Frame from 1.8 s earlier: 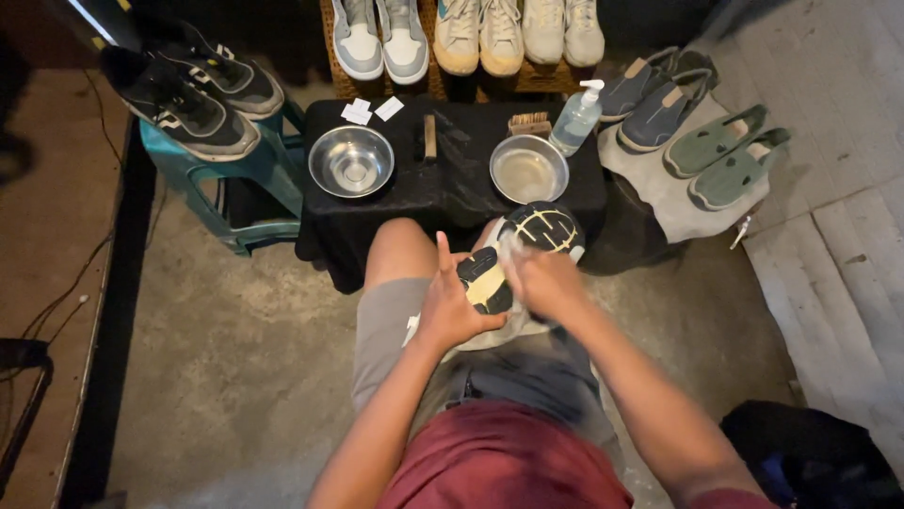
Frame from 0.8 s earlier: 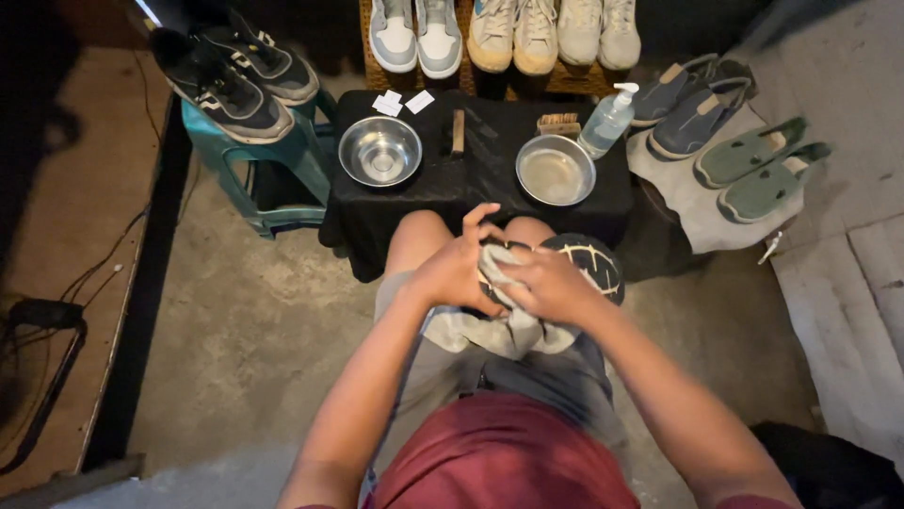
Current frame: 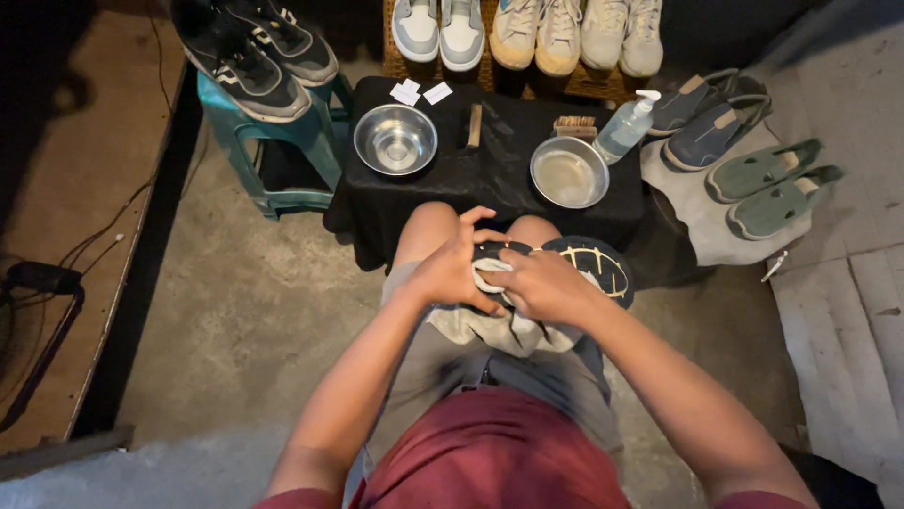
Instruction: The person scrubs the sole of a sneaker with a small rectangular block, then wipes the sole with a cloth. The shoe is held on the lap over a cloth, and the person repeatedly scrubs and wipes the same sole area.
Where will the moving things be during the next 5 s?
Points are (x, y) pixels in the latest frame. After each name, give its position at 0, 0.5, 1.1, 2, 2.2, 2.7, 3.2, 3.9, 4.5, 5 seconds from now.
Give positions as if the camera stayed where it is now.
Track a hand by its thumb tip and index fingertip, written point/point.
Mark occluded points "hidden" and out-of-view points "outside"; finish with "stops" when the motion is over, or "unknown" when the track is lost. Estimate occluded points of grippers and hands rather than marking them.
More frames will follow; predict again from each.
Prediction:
stained light grey cloth: (506, 318) (511, 315) (532, 315) (527, 319) (535, 317) (534, 310) (538, 314) (543, 321) (527, 320) (513, 323)
left hand: (498, 315)/(493, 219) (496, 314)/(492, 222) (501, 318)/(499, 230) (507, 323)/(517, 225) (508, 323)/(518, 223) (525, 307)/(519, 222) (520, 300)/(506, 211) (522, 304)/(504, 219) (521, 305)/(502, 228) (519, 311)/(505, 234)
right hand: (506, 290)/(486, 287) (513, 285)/(483, 275) (549, 291)/(519, 280) (540, 302)/(508, 297) (553, 301)/(525, 294) (552, 294)/(525, 281) (567, 299)/(542, 283) (579, 301)/(554, 281) (542, 291)/(520, 273) (523, 290)/(501, 269)

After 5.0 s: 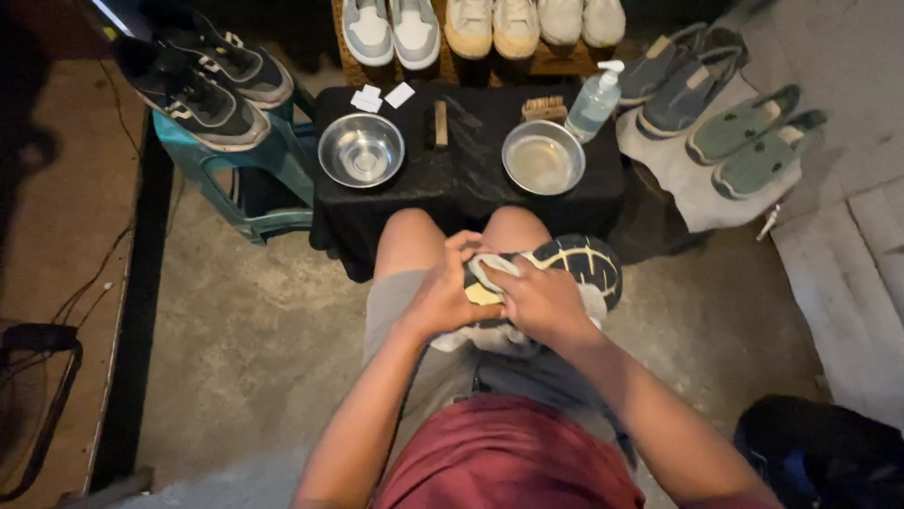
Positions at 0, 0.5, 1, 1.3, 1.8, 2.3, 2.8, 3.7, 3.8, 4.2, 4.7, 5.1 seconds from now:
stained light grey cloth: (500, 325) (535, 319) (507, 323) (508, 326) (528, 318) (497, 327) (511, 317) (537, 316) (539, 317) (548, 317) (556, 313) (541, 322)
left hand: (503, 314)/(478, 237) (508, 310)/(481, 236) (515, 311)/(492, 237) (514, 313)/(492, 240) (513, 316)/(489, 244) (508, 311)/(490, 238) (509, 316)/(490, 246) (508, 320)/(498, 246) (513, 321)/(507, 247) (514, 314)/(508, 249) (510, 315)/(499, 249) (508, 308)/(496, 247)
right hand: (506, 291)/(481, 272) (563, 291)/(537, 270) (516, 291)/(491, 268) (522, 291)/(499, 277) (549, 286)/(525, 269) (509, 290)/(485, 270) (531, 294)/(506, 281) (563, 287)/(542, 266) (564, 284)/(543, 267) (588, 287)/(573, 263) (597, 287)/(581, 265) (579, 299)/(560, 278)

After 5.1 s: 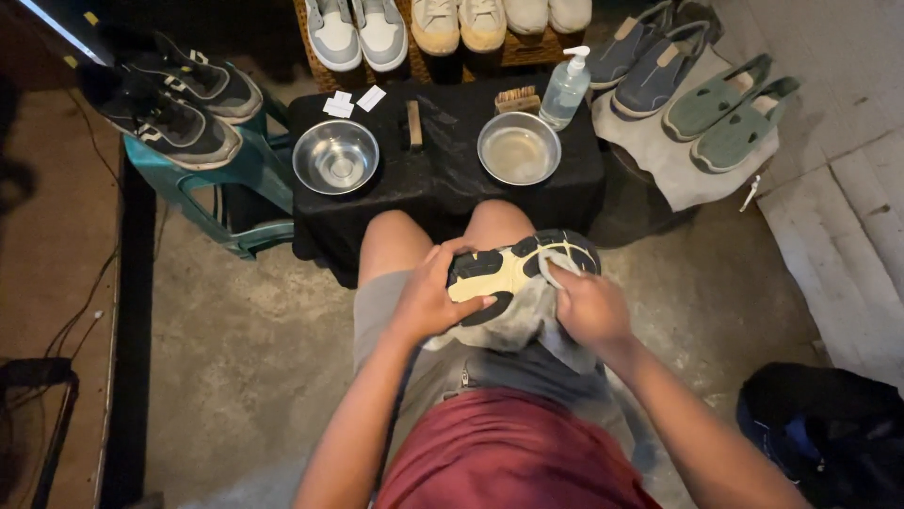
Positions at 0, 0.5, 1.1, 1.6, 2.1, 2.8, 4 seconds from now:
sneaker with black and cream sole: (520, 274) (517, 271) (525, 260) (517, 247) (505, 252) (503, 257) (503, 246)
stained light grey cloth: (530, 314) (533, 310) (551, 310) (568, 277) (534, 281) (533, 285) (558, 274)
left hand: (492, 303)/(475, 244) (487, 304)/(473, 250) (487, 293)/(478, 232) (489, 305)/(452, 227) (492, 313)/(471, 241) (487, 315)/(465, 249) (498, 303)/(462, 264)
right hand: (565, 288)/(545, 269) (572, 285)/(552, 268) (598, 294)/(598, 274) (627, 237)/(638, 226) (546, 220)/(547, 206) (537, 211)/(532, 206) (551, 192)/(547, 183)

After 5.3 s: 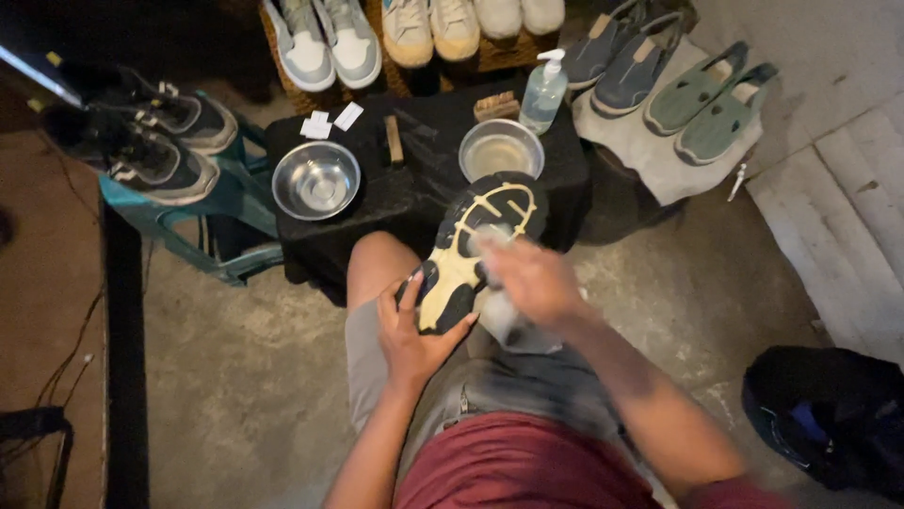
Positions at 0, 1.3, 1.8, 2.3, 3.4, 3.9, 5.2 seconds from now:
sneaker with black and cream sole: (473, 252) (467, 265) (460, 256) (461, 263) (429, 245) (415, 240) (411, 239)
stained light grey cloth: (508, 308) (506, 305) (531, 271) (504, 305) (477, 309) (463, 314) (471, 294)
left hand: (469, 315)/(417, 271) (471, 326)/(423, 297) (462, 324)/(393, 310) (463, 324)/(399, 318) (444, 306)/(368, 308) (437, 319)/(364, 312) (416, 305)/(380, 312)
right hand: (488, 262)/(473, 249) (472, 227)/(469, 200) (572, 203)/(560, 177) (511, 241)/(521, 217) (468, 263)/(460, 235) (432, 274)/(417, 251) (426, 334)/(411, 316)

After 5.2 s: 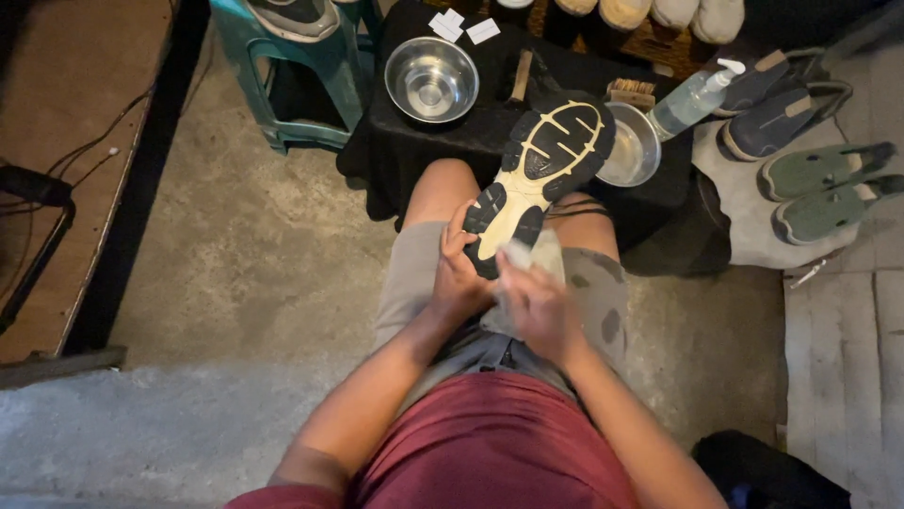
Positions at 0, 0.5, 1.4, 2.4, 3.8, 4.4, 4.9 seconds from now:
sneaker with black and cream sole: (534, 184) (534, 164) (501, 22) (559, 105) (551, 92) (553, 90) (552, 98)
stained light grey cloth: (534, 263) (574, 268) (564, 267) (540, 310) stops
left hand: (502, 250)/(473, 240) (529, 251)/(467, 232) (478, 147)/(400, 124) (572, 174)/(539, 161) (553, 127)/(562, 82) (558, 109)/(564, 67) (555, 209)/(563, 182)
right hand: (498, 281)/(490, 258) (597, 265)/(618, 225) (626, 352)/(611, 346) (609, 137)/(620, 114) (561, 105)/(576, 74) (561, 104)/(578, 74) (576, 182)/(603, 135)

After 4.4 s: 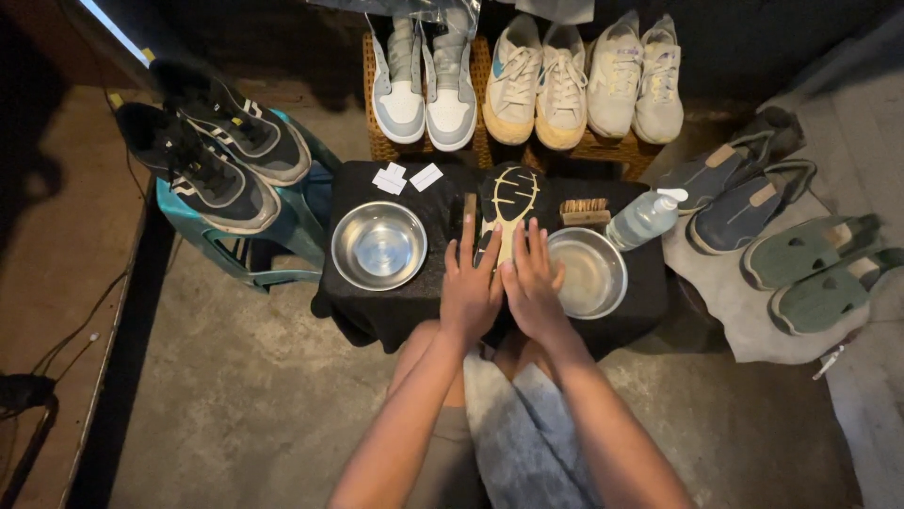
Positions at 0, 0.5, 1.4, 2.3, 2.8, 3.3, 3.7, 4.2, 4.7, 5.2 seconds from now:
stained light grey cloth: (525, 436) (525, 436) (545, 441) (542, 406) (549, 403) (556, 399) (561, 409) (569, 388) (576, 424) (547, 436)
left hand: (503, 264)/(500, 224) (519, 370)/(523, 337) (519, 387)/(515, 384) outside outside/(589, 502) (568, 490)/(578, 473) outside/(602, 432) (581, 483)/(636, 462) (542, 430)/(600, 429) outside/(518, 423)
right hand: (503, 261)/(517, 224) (528, 359)/(547, 303) (591, 389)/(604, 351) (594, 463)/(625, 414) outside/(657, 445) outside/(667, 450) outside/(662, 447) outside/(673, 450) outside/(664, 445) outside/(653, 443)

